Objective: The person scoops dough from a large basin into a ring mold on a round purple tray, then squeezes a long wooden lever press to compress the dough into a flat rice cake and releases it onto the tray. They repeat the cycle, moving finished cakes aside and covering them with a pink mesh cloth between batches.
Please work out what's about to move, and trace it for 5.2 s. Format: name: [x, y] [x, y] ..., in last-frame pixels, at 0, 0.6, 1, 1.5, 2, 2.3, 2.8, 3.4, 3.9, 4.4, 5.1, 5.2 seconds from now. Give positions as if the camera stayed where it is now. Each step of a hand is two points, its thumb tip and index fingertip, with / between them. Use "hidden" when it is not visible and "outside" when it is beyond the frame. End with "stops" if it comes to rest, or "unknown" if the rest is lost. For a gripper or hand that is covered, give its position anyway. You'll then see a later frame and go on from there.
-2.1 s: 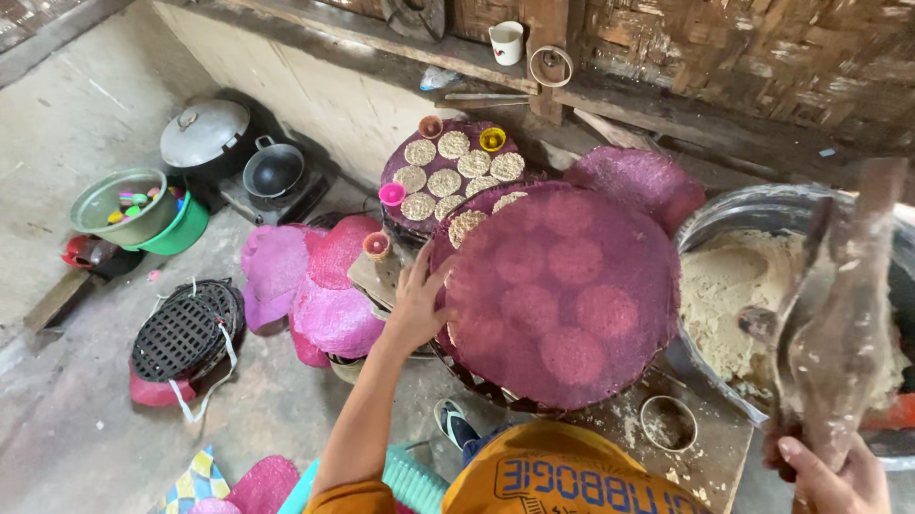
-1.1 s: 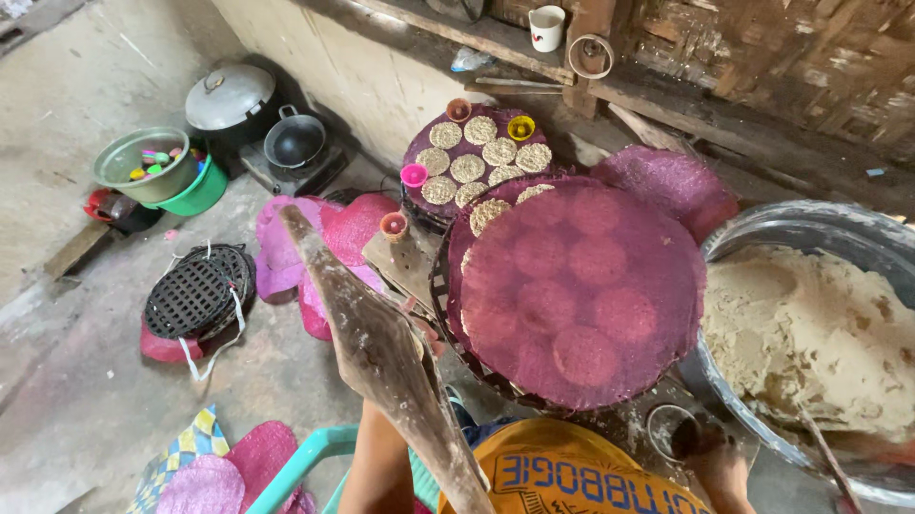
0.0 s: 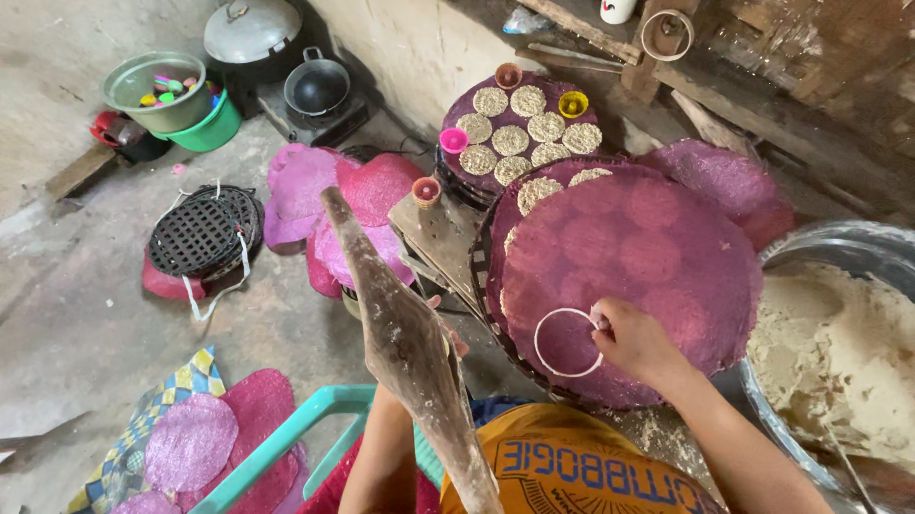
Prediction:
wooden press lever with plunger: [405, 343] [525, 298] [615, 306] [613, 322] [605, 304] [626, 316] [843, 304] outside outside outside [686, 360] [658, 374]
wooden press lever with dough barrel: [478, 336] [496, 313] [581, 321] [581, 334] [581, 317] [599, 330] [774, 315] [769, 311] [756, 240] [764, 236] [603, 287] [586, 304]
wooden-handled dough spatula: [846, 464] [846, 464] [846, 464] [846, 464] [846, 464] [846, 464] [846, 464] [846, 464] [797, 471] [843, 489] [883, 392] [868, 389]
left hand: [433, 324]/[439, 298] [520, 318]/[512, 283] [480, 173]/[544, 161] [485, 202]/[532, 194] [495, 176]/[541, 179] [511, 194]/[571, 191] [735, 311]/[736, 296] [784, 348]/[793, 332] [806, 261]/[809, 259] [825, 235]/[832, 239] [630, 287]/[642, 286] [607, 301]/[619, 300]
right hand: [598, 334]/[601, 321] [610, 361]/[576, 342] [683, 342]/[652, 390] [672, 351]/[666, 398] [660, 349]/[655, 369] [699, 368]/[680, 404] [827, 316]/[851, 275] outside [773, 422]/[802, 426] [813, 447]/[817, 467] [850, 368]/[858, 354] [831, 364]/[837, 354]

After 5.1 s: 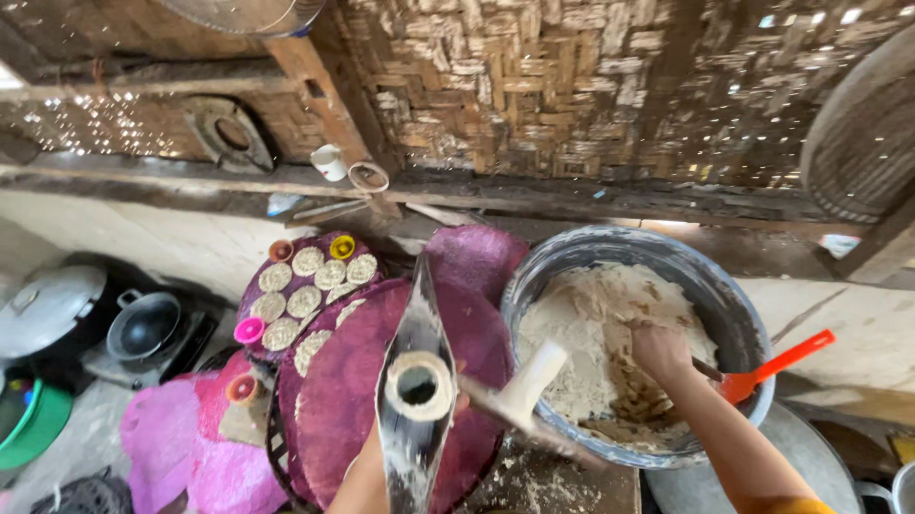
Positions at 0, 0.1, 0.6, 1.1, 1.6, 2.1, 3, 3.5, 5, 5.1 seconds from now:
wooden press lever with plunger: [515, 408] [499, 437] [514, 455] [594, 424] [574, 407] [589, 417] [591, 405] [560, 406] [541, 423] [528, 427]
wooden press lever with dough barrel: [417, 388] [410, 413] [460, 405] [568, 389] [538, 355] [572, 373] [563, 369] [513, 345] [466, 354] [412, 365]
wooden-handled dough spatula: [658, 340] [648, 344] [656, 367] [710, 357] [698, 374] [681, 399] [685, 363] [688, 350] [678, 359] hidden
left hand: [436, 376]/[450, 368] [424, 400]/[438, 390] [472, 412]/[478, 391] [559, 414]/[564, 361] [543, 356]/[533, 329] [557, 380]/[556, 356] [557, 377]/[554, 345] [517, 336]/[524, 315] [477, 337]/[482, 321] [454, 359]/[452, 343]
right hand: [636, 332]/[637, 317] [624, 337]/[625, 326] [641, 365]/[638, 362] [727, 367]/[702, 338] [706, 408]/[671, 357] [654, 403]/[619, 377] [657, 375]/[663, 345] [699, 385]/[679, 348] [673, 369]/[678, 354] [650, 367]/[660, 345]

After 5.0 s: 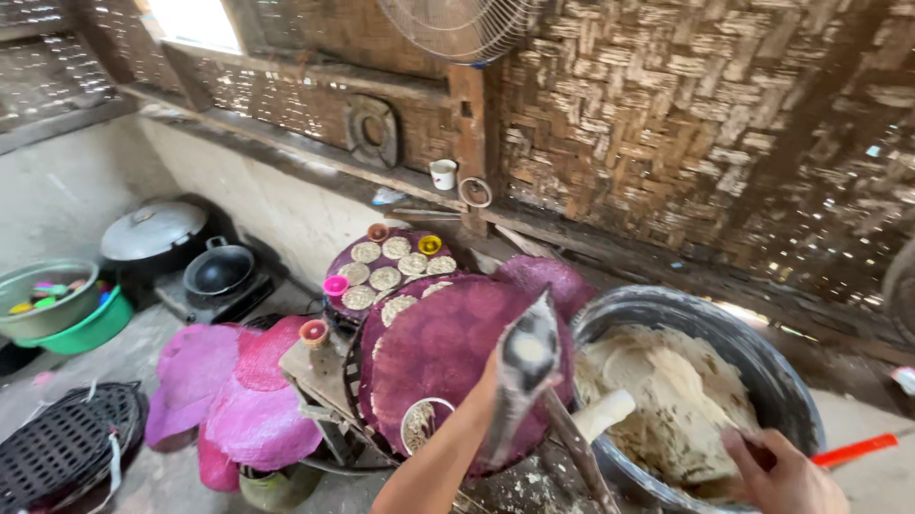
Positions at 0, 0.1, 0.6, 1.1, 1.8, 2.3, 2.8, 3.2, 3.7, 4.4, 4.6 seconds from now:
wooden press lever with plunger: [579, 435] [573, 425] [577, 382] [489, 389] [525, 369] [541, 370] [540, 387] [536, 414] [535, 409] [353, 430] [450, 383]
wooden press lever with dough barrel: [526, 354] [486, 341] [468, 404] [458, 419] [473, 422] [506, 406] [511, 416] [507, 441] [503, 433] [429, 405] [407, 397]
white ring mold: [427, 427] [427, 427] [427, 427] [427, 427] [427, 427] [427, 427] [427, 427] [427, 427] [427, 427] [445, 434] [429, 424]
wooden-handled dough spatula: [722, 421] hidden hidden hidden hidden hidden hidden hidden hidden [707, 473] [707, 473]
left hand: [542, 341]/[549, 331] [523, 347]/[524, 334] [482, 418]/[482, 373] [469, 423]/[465, 391] [387, 363]/[407, 271] [400, 305]/[420, 292] [401, 314]/[419, 313] [394, 336]/[415, 335] [377, 326]/[415, 314] [363, 388]/[356, 369] [430, 393]/[400, 350]
right hand: [713, 435]/[719, 425] [690, 426]/[702, 412] [589, 415]/[569, 373] [511, 462]/[509, 383] [611, 465]/[576, 438] [621, 427]/[608, 426] [616, 449]/[636, 436] [621, 483]/[611, 475] [617, 473]/[610, 447] [484, 426]/[480, 415] [518, 433]/[484, 429]

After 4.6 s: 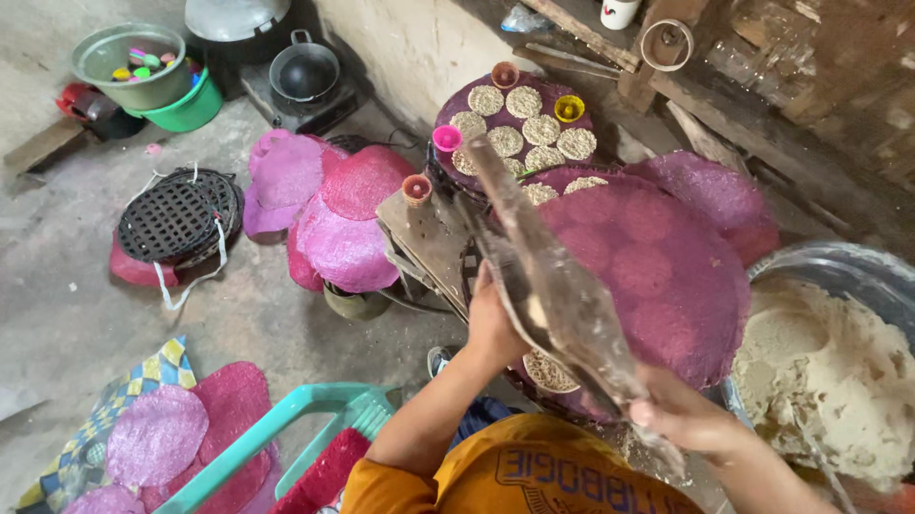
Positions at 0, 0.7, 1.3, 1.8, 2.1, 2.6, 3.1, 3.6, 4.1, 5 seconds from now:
wooden press lever with plunger: [575, 307] [640, 317] [618, 335] [654, 307] [463, 326] [360, 353] [391, 354] [676, 325] [727, 371] [717, 360]
wooden press lever with dough barrel: [520, 307] [596, 331] [576, 341] [600, 317] [535, 341] [425, 381] [446, 370] [620, 327] [672, 367] [678, 366]
white ring mold: [552, 366] [552, 366] [552, 366] [552, 366] [557, 359] [563, 348] [621, 365] [626, 372] stops
left hand: [545, 307]/[521, 250] [503, 184]/[545, 166] [491, 198]/[526, 189] [601, 333]/[607, 257] [502, 333]/[480, 279] [448, 342]/[426, 338] [469, 344]/[451, 333] [627, 361]/[634, 296] [601, 201]/[656, 195] [620, 200]/[662, 205]
right hand: [654, 399]/[597, 363] [709, 383]/[702, 405] [692, 415]/[681, 421] [725, 437]/[676, 386] [602, 348]/[607, 343] [602, 341]/[610, 343] [655, 362]/[665, 359] [719, 407]/[661, 394] [774, 402]/[740, 441] [769, 409]/[755, 435]

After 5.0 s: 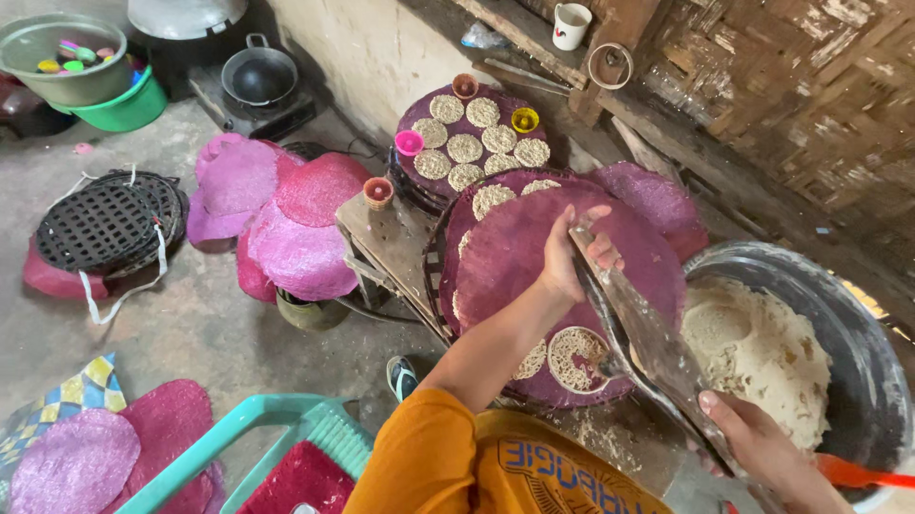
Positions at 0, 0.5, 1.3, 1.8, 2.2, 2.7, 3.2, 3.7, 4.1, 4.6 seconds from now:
wooden press lever with plunger: [658, 350] [634, 347] [526, 317] [418, 329] [433, 330] [487, 320] [838, 418] [851, 409] [723, 378] [624, 382]
wooden press lever with dough barrel: [623, 357] [603, 354] hidden hidden hidden hidden [713, 382] [639, 329] [580, 307] [512, 326]
white ring mold: [580, 360] [580, 360] [580, 360] [565, 361] [625, 331] [637, 326] stops
wooden-handled dough spatula: [764, 463] [764, 463] [764, 463] [764, 463] [764, 463] [764, 463] [764, 463] [764, 463] [750, 434] [826, 420]
left hand: [570, 203]/[607, 207] [551, 204]/[586, 212] [554, 333]/[552, 301] [466, 329]/[462, 297] [466, 327]/[462, 299] [521, 339]/[506, 311] [658, 378]/[667, 357] [686, 382]/[727, 320] [619, 343]/[638, 293] [550, 355]/[562, 313]
right hand: [703, 393]/[692, 419] [676, 398]/[665, 413] [613, 355]/[611, 352] [591, 356]/[601, 353] [650, 337]/[657, 338] [657, 323]/[676, 306] [797, 419]/[813, 409] outside [722, 438]/[733, 435] [806, 408]/[798, 389]

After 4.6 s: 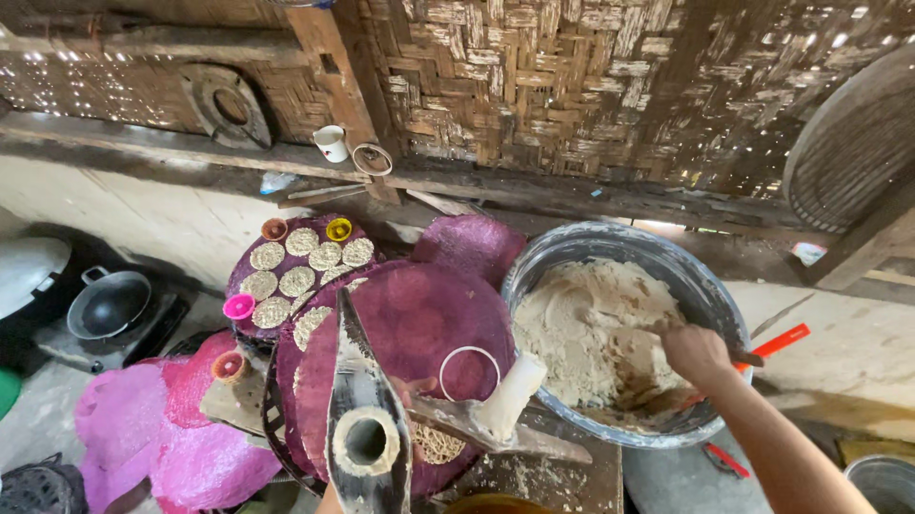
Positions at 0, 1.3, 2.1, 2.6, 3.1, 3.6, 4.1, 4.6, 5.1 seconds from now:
wooden press lever with plunger: [493, 425] [585, 396] [579, 382] [555, 392] [568, 388] [573, 390] [591, 403] [562, 408] [560, 419]
wooden press lever with dough barrel: [366, 440] [564, 362] [548, 344] [520, 338] [533, 339] [537, 341] [547, 327] [521, 325] [514, 315]
wooden-handled dough spatula: [686, 343] [703, 334] [666, 331] [676, 296] [657, 321] [650, 333] [593, 339] [605, 357] [591, 370]
left hand: [412, 446]/[412, 396] [561, 380]/[563, 339] [555, 348]/[556, 323] [534, 341]/[527, 313] [541, 339]/[542, 315] [540, 341]/[539, 318] [559, 325]/[558, 299] [531, 305]/[541, 285] [510, 297]/[523, 280]
right hand: [668, 341]/[657, 327] [738, 338]/[709, 323] [682, 346]/[672, 326] [694, 324]/[701, 292] [673, 334]/[675, 308] [611, 357]/[589, 334] [605, 354]/[601, 338] [607, 360]/[625, 354] [605, 374]/[611, 364]

